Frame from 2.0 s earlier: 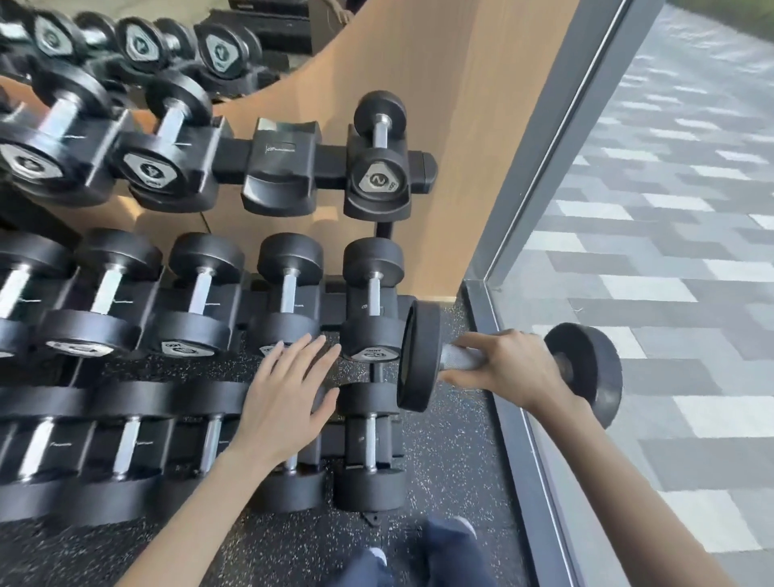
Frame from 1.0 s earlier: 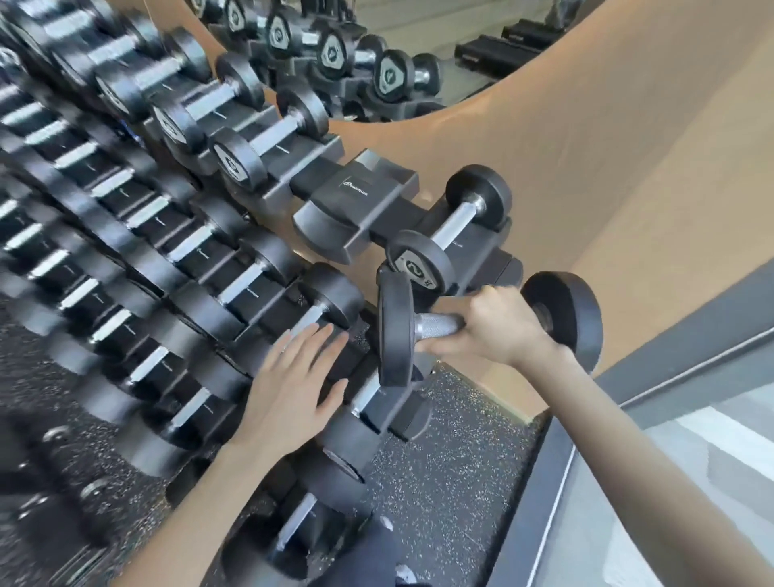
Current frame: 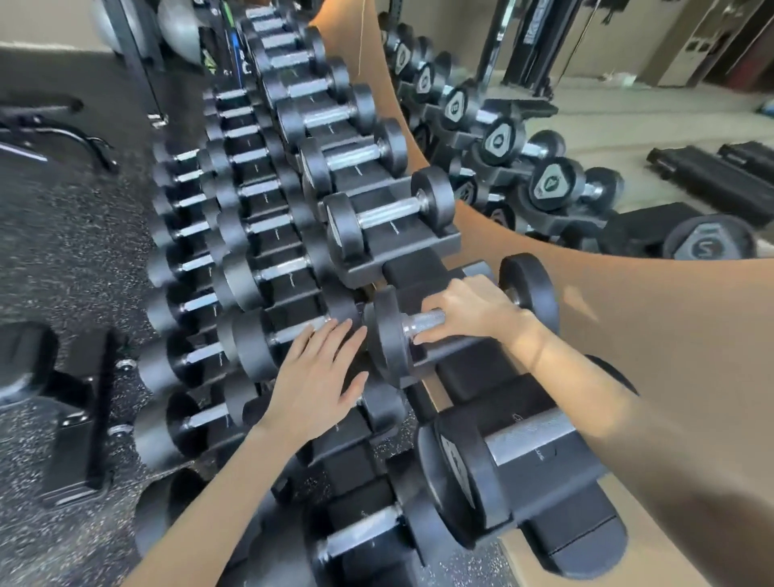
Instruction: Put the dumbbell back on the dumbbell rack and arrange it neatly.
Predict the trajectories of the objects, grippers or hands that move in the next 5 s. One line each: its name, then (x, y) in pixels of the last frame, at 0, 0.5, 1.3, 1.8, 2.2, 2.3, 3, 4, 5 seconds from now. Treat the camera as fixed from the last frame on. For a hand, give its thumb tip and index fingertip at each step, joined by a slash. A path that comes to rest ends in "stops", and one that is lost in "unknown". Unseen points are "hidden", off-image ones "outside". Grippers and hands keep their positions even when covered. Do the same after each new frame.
black 2 kg dumbbell: (466, 315) (451, 290) stops
left hand: (361, 370)/(351, 337) (356, 356)/(345, 332) (381, 384)/(392, 343) outside/(362, 523) outside outside outside/(192, 545) (463, 464)/(501, 441) (454, 454)/(489, 421)
right hand: (413, 341)/(428, 316) (413, 312)/(438, 303) (522, 368)/(539, 326) outside outside outside outside (471, 512)/(505, 506) (456, 495)/(504, 471)

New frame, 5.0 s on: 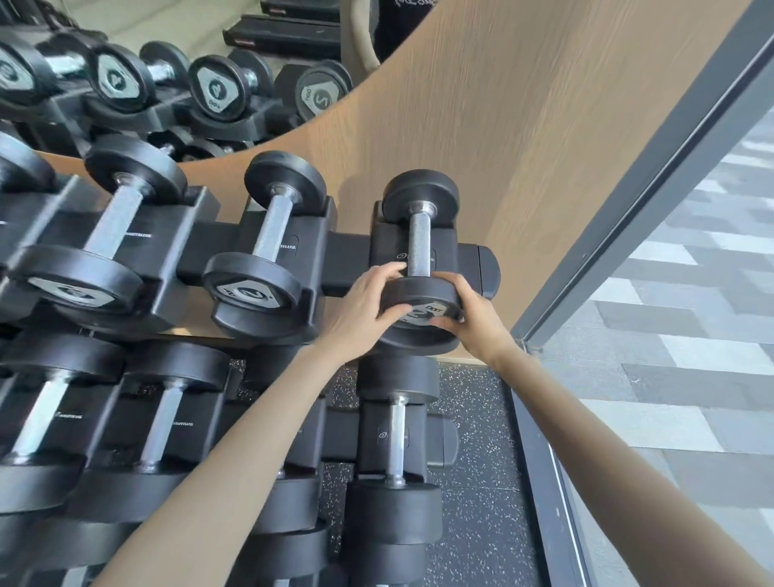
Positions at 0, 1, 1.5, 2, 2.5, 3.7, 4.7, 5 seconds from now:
left hand: (409, 305)/(401, 266) (404, 301)/(394, 286) (259, 449)/(255, 397) (186, 529)/(181, 455) (191, 362)/(196, 309) (241, 300)/(239, 271) (83, 363)/(93, 315) (25, 390)/(38, 339)
right hand: (431, 325)/(434, 282) (449, 314)/(458, 299) (447, 411)/(452, 353) (345, 508)/(335, 443) (279, 342)/(276, 291) (287, 292)/(293, 266) (243, 348)/(230, 301) (166, 383)/(140, 336)

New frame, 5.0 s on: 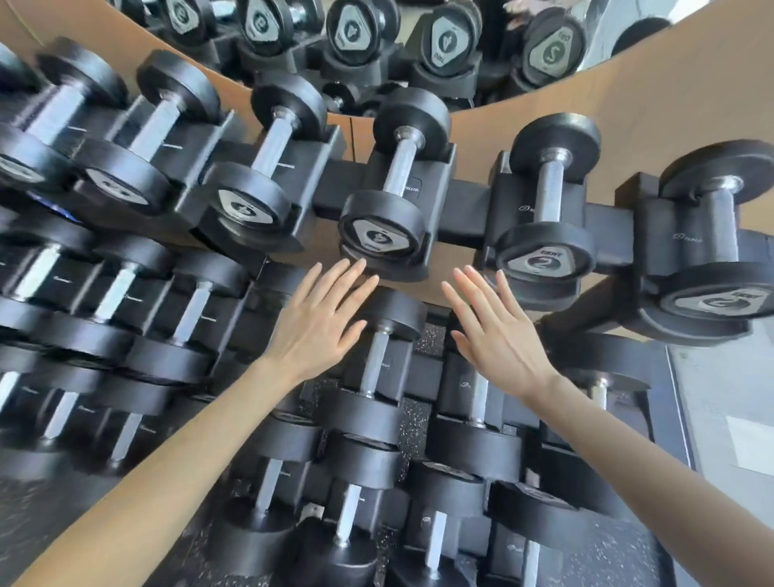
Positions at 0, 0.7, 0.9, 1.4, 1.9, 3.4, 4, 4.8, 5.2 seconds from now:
left hand: (360, 317)/(369, 274) (348, 247)/(359, 197) (350, 238)/(362, 185) (367, 215)/(395, 175) (368, 232)/(377, 195) (376, 236)/(379, 196) (348, 229)/(353, 191) (170, 378)/(181, 327) (147, 331)/(156, 282)
right hand: (465, 330)/(454, 285) (397, 231)/(404, 184) (402, 229)/(410, 195) (417, 245)/(435, 219) (416, 237)/(428, 205) (396, 227)/(411, 200) (404, 240)/(420, 207) (296, 384)/(305, 326) (262, 339)/(273, 285)

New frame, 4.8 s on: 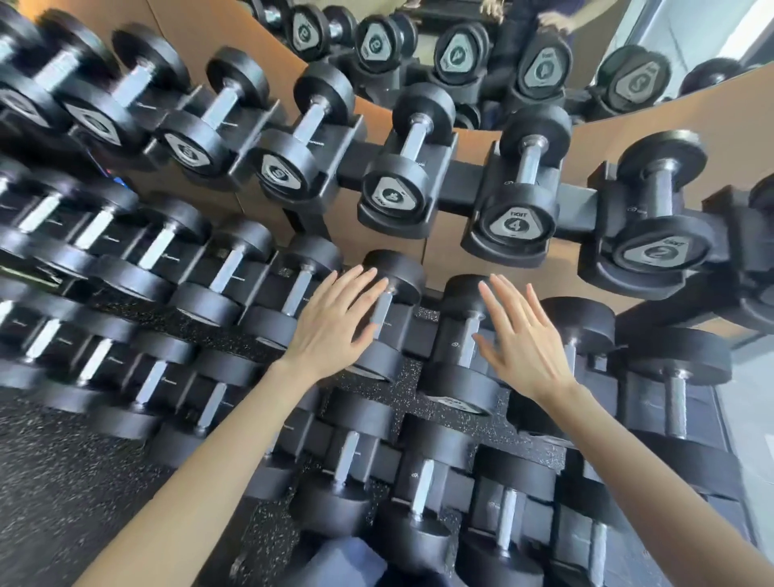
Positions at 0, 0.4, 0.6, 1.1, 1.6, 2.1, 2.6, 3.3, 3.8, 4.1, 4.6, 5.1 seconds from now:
left hand: (373, 318)/(380, 279) (348, 282)/(357, 242) (334, 250)/(346, 215) (356, 199)/(367, 163) (374, 191)/(381, 154) (384, 183)/(397, 149) (388, 180)/(384, 174) (378, 185)/(378, 157) (385, 177)/(391, 158) (384, 175)/(389, 157) (391, 184)/(391, 160) (378, 178)/(380, 159)
right hand: (478, 330)/(487, 283) (445, 293)/(455, 250) (424, 263)/(433, 220) (403, 202)/(416, 164) (410, 192)/(416, 157) (413, 195)/(426, 176) (393, 159)/(412, 169) (388, 170)/(395, 153) (401, 168)/(407, 160) (402, 173)/(412, 165) (409, 184)/(422, 174) (403, 186)/(418, 171)

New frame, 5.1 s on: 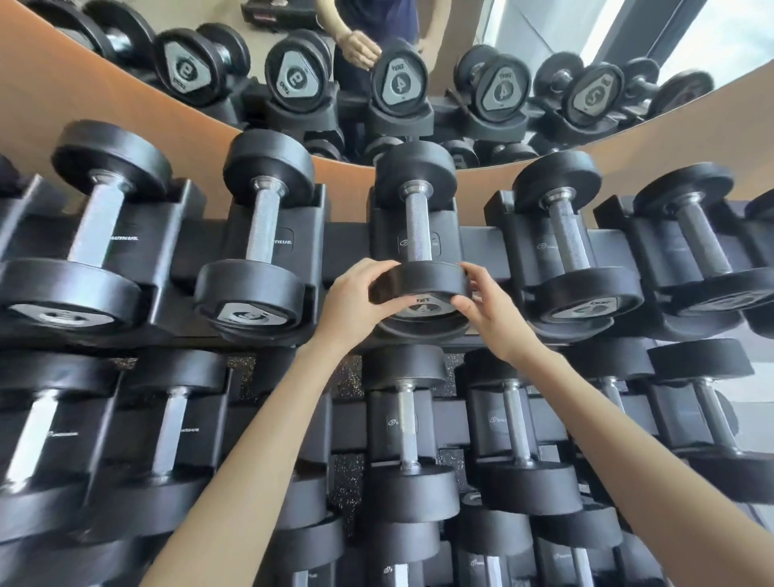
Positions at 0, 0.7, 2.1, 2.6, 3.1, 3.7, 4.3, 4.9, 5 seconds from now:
left hand: (415, 297)/(400, 263) (386, 459)/(377, 392) (187, 368)/(184, 307) (228, 324)/(200, 255) (230, 318)/(208, 262) (229, 319)/(211, 262) (240, 305)/(248, 246) (237, 323)/(233, 267) (237, 319)/(238, 259)
right hand: (448, 297)/(453, 267) (479, 466)/(492, 393) (285, 360)/(286, 299) (262, 302)/(260, 245) (261, 314)/(265, 253) (264, 306)/(268, 255) (296, 324)/(300, 280) (239, 306)/(285, 263) (241, 301)/(299, 267)

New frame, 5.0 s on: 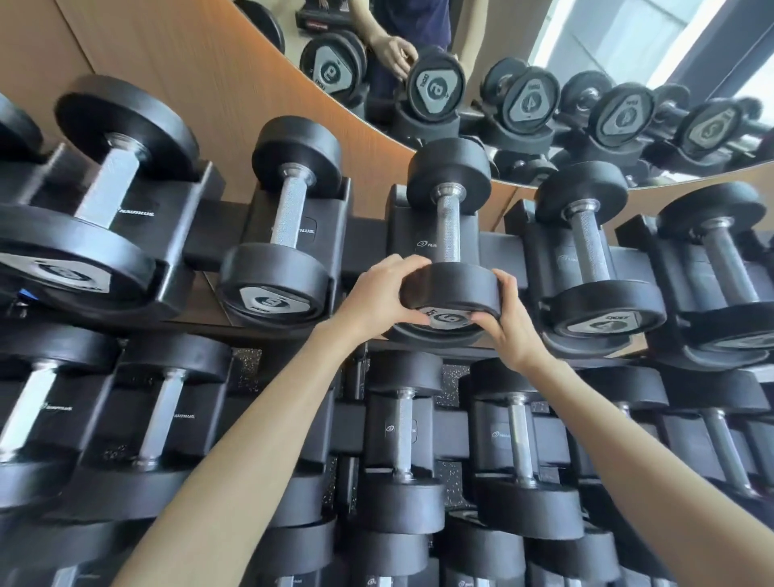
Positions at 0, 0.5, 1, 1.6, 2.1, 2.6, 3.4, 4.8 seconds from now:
left hand: (430, 320)/(430, 261) (426, 333)/(411, 282) (436, 313)/(432, 263) (403, 327)/(401, 262) (366, 426)/(360, 351) (295, 480)/(290, 403) (231, 329)/(226, 256) (247, 306)/(253, 244)
right hand: (464, 303)/(484, 274) (442, 317)/(459, 258) (467, 300)/(486, 278) (485, 337)/(508, 285) (457, 438)/(469, 372) (417, 469)/(421, 397) (286, 316)/(297, 252) (266, 290)/(286, 237)

